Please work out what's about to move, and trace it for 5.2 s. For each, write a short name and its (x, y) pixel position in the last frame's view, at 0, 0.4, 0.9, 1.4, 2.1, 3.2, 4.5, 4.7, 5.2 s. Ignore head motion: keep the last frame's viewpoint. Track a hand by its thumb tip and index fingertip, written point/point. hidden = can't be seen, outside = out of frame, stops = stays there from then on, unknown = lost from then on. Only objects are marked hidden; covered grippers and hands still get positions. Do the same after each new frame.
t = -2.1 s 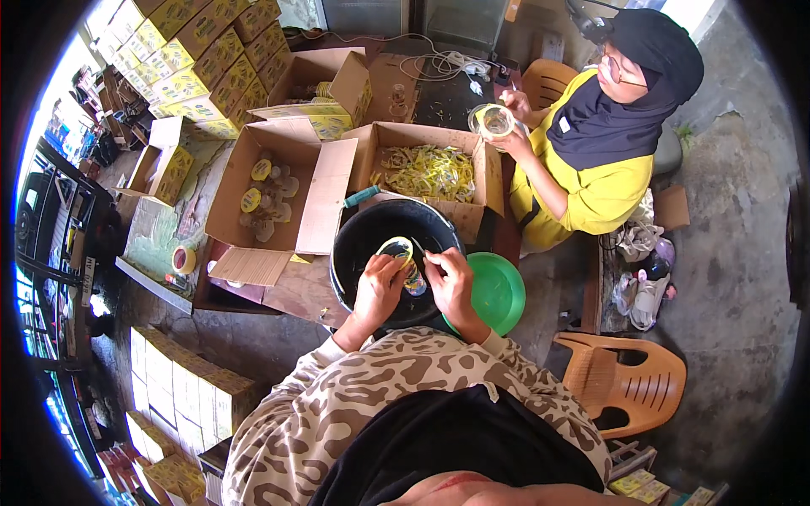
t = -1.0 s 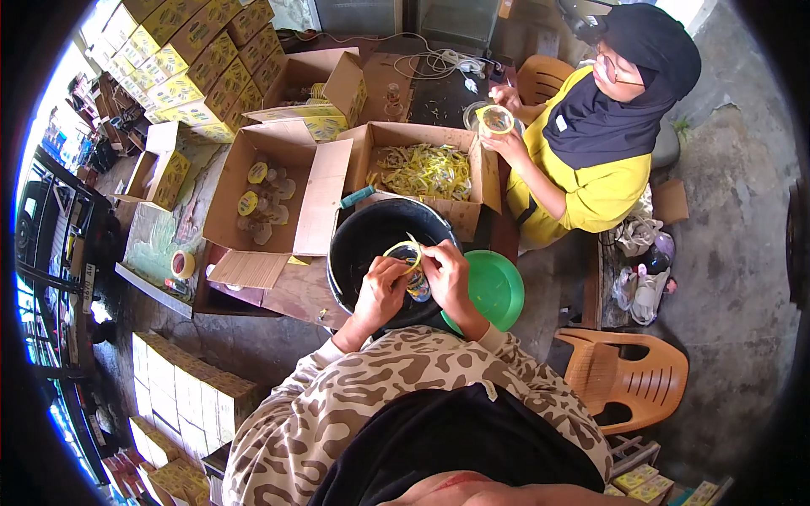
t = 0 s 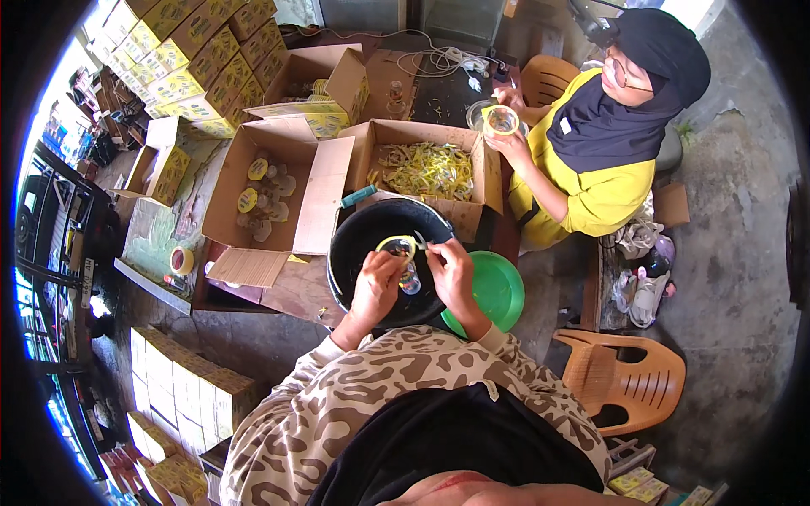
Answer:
small metal blade: (421, 240) (416, 261) (420, 246) (412, 253) (412, 259) (409, 256) (416, 242) (416, 240) (413, 260)
right hand: (427, 253)/(430, 250) (423, 263)/(424, 261) (429, 260)/(432, 256) (418, 260)/(416, 252) (419, 265)/(418, 255) (415, 266)/(413, 255) (413, 261)/(412, 256) (423, 251)/(425, 248) (419, 268)/(420, 263)

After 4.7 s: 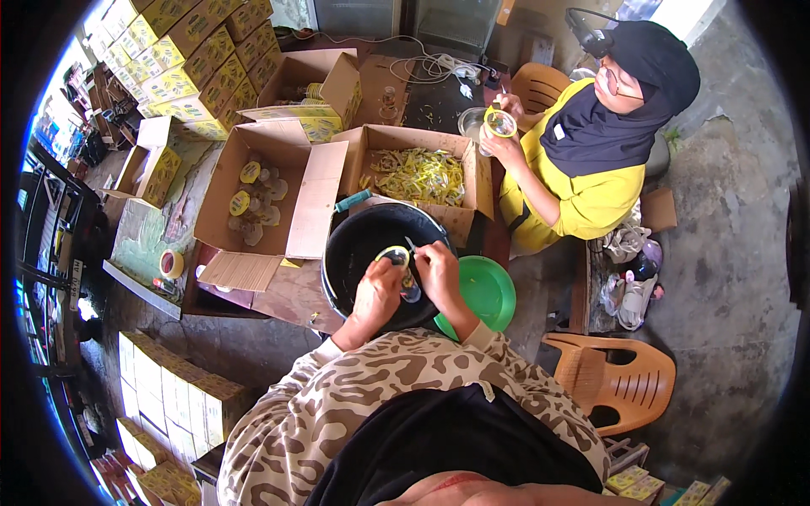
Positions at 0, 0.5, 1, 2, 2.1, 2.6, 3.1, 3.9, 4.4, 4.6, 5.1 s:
clear plastic cup with yellow rim: (401, 271) (398, 269) (404, 276) (369, 251) (369, 253) (365, 256) (363, 254) (402, 275) (401, 261) (399, 261) (399, 268)
small metal blade: (411, 244) (408, 263) (407, 246) (406, 258) (406, 258) (405, 261) (402, 258) (424, 244) (411, 256) stops
left hand: (399, 277)/(401, 274) (395, 269)/(395, 266) (403, 280)/(406, 276) (360, 251)/(373, 247) (361, 250)/(373, 247) (364, 249)/(372, 249) (373, 252)/(374, 256) (381, 250)/(386, 255) (396, 267)/(395, 262) stops
right hand: (418, 255)/(420, 252) (414, 272)/(416, 266) (412, 258)/(414, 257) (417, 271)/(415, 263) (418, 272)/(415, 263) (418, 274)/(416, 266) (407, 271)/(407, 264) (429, 256)/(433, 253) (419, 267)/(420, 259) (416, 266)/(417, 260) (414, 262)/(418, 256)

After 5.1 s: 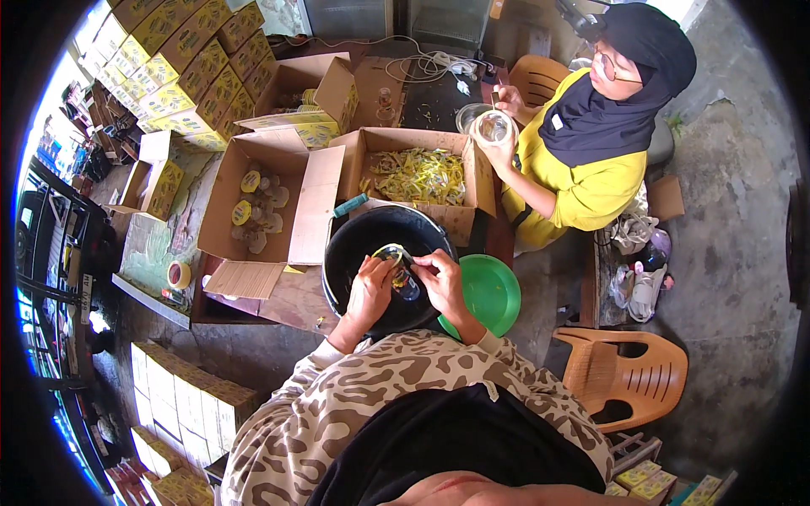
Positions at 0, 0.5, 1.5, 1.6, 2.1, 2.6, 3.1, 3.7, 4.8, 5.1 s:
clear plastic cup with yellow rim: (399, 271) (393, 258) (401, 266) (402, 265) (399, 262) (399, 261) (397, 273) (396, 281) (394, 274) (385, 281)
small metal blade: (408, 258) (410, 262) (411, 259) (411, 257) (423, 245) (418, 259) (411, 271) (477, 281) (424, 247) (419, 249)
left hand: (393, 269)/(395, 264) (393, 271)/(395, 264) (403, 267)/(403, 257) (403, 267)/(403, 257) (404, 273)/(406, 259) (406, 280)/(409, 269) (402, 293)/(405, 281) (380, 270)/(382, 264) (376, 253)/(388, 249) (374, 251)/(398, 252)
right hand: (414, 265)/(417, 259) (417, 271)/(417, 266) (414, 271)/(416, 262) (414, 267)/(416, 261) (428, 259)/(432, 253) (426, 270)/(423, 261) (415, 281)/(414, 279) (478, 288)/(480, 284) (425, 258)/(428, 253) (419, 255)/(422, 250)

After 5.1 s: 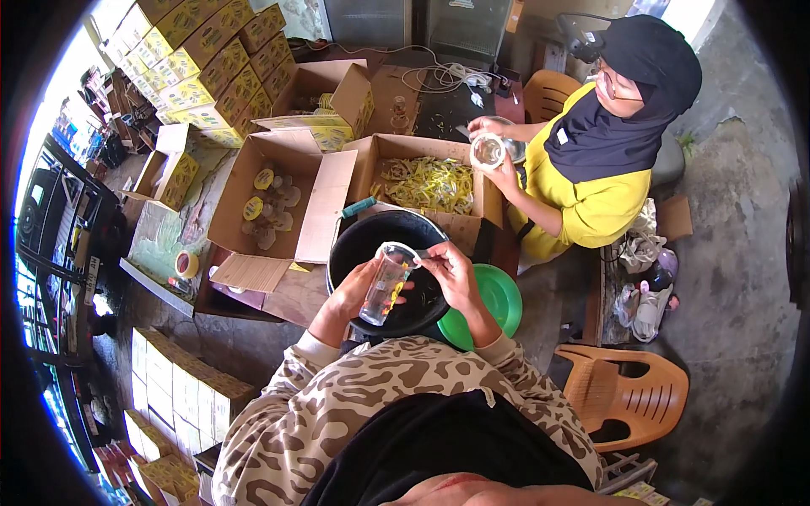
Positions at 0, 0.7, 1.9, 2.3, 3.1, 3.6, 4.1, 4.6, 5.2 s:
clear plastic cup with yellow rim: (387, 283) (389, 275) (386, 291) (384, 299) (390, 294) (387, 286) (383, 294) (378, 303) (388, 283)
small metal blade: (423, 254) (417, 263) (411, 272) (408, 273) (415, 272) (419, 273) (415, 277) (408, 277) (415, 272)
left hand: (379, 253)/(402, 257) (401, 292)/(394, 261) (403, 300)/(404, 279) (396, 299)/(405, 283) (409, 300)/(411, 284) (408, 297)/(404, 280) (398, 297)/(405, 286) (387, 297)/(404, 294) (402, 292)/(405, 276)
right hand: (422, 261)/(425, 256) (432, 268)/(428, 262) (424, 278)/(418, 271) (421, 280)/(415, 271) (430, 276)/(427, 272) (433, 278)/(431, 274) (430, 284)/(424, 277) (421, 285)/(416, 279) (432, 278)/(428, 273)

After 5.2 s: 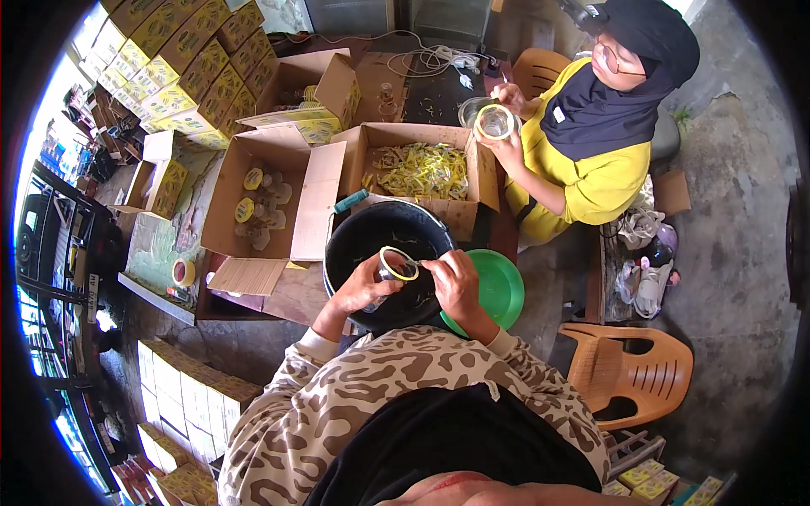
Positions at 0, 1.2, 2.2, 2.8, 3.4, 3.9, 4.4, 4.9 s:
clear plastic cup with yellow rim: (387, 277) (389, 282) (389, 267) (390, 271) (392, 271) (375, 269) (390, 263) (386, 260)
small metal blade: (414, 263) (414, 265) (454, 240) (477, 268) (418, 262) (447, 241) (471, 284) (474, 282)
left hand: (402, 285)/(404, 268) (407, 288)/(406, 278) (404, 291)/(397, 254) (399, 290)/(397, 253) (398, 288)/(395, 254) (390, 272)/(366, 232) (369, 265)/(371, 247) (382, 270)/(379, 266)
right hand: (432, 269)/(427, 264) (425, 272)/(421, 267) (453, 255)/(460, 246) (469, 275)/(473, 266) (422, 258)/(424, 261) (447, 253)/(447, 241) (473, 292)/(481, 289) (476, 296)/(480, 290)

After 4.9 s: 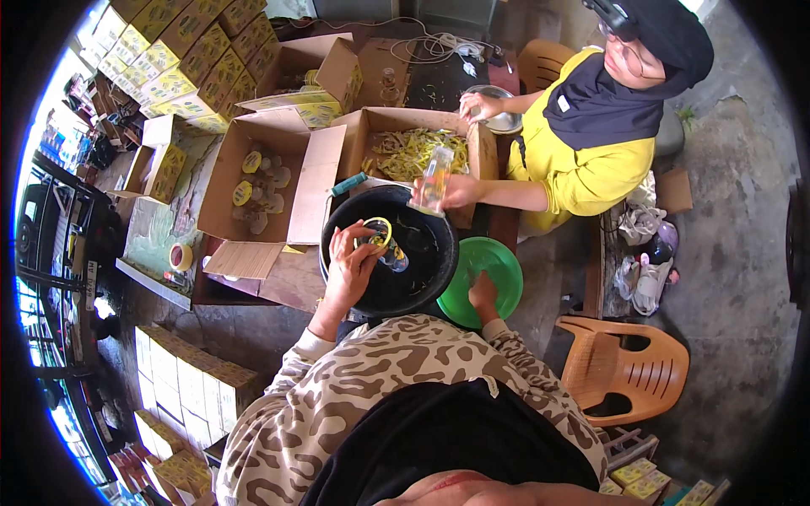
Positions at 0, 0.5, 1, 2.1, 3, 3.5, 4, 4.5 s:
clear plastic cup with yellow rim: (383, 244) (386, 245) (392, 246) (400, 252) (407, 260) (401, 255) (395, 265) (386, 257)
small metal blade: (472, 271) hidden hidden (414, 236) (418, 243) (420, 245) (409, 249) (402, 252)
left hand: (379, 255)/(376, 250) (381, 258)/(380, 252) (385, 258)/(383, 252) (400, 251)/(401, 246) (407, 263)/(411, 256) (399, 265)/(406, 258) (392, 277)/(404, 269) (377, 263)/(374, 258)
right hand: (474, 285)/(478, 279) (477, 282)/(482, 278) (475, 283)/(481, 279) (425, 247)/(423, 241) (421, 249)/(421, 242) (427, 253)/(425, 246) (415, 255)/(414, 249) (414, 262)/(415, 255)

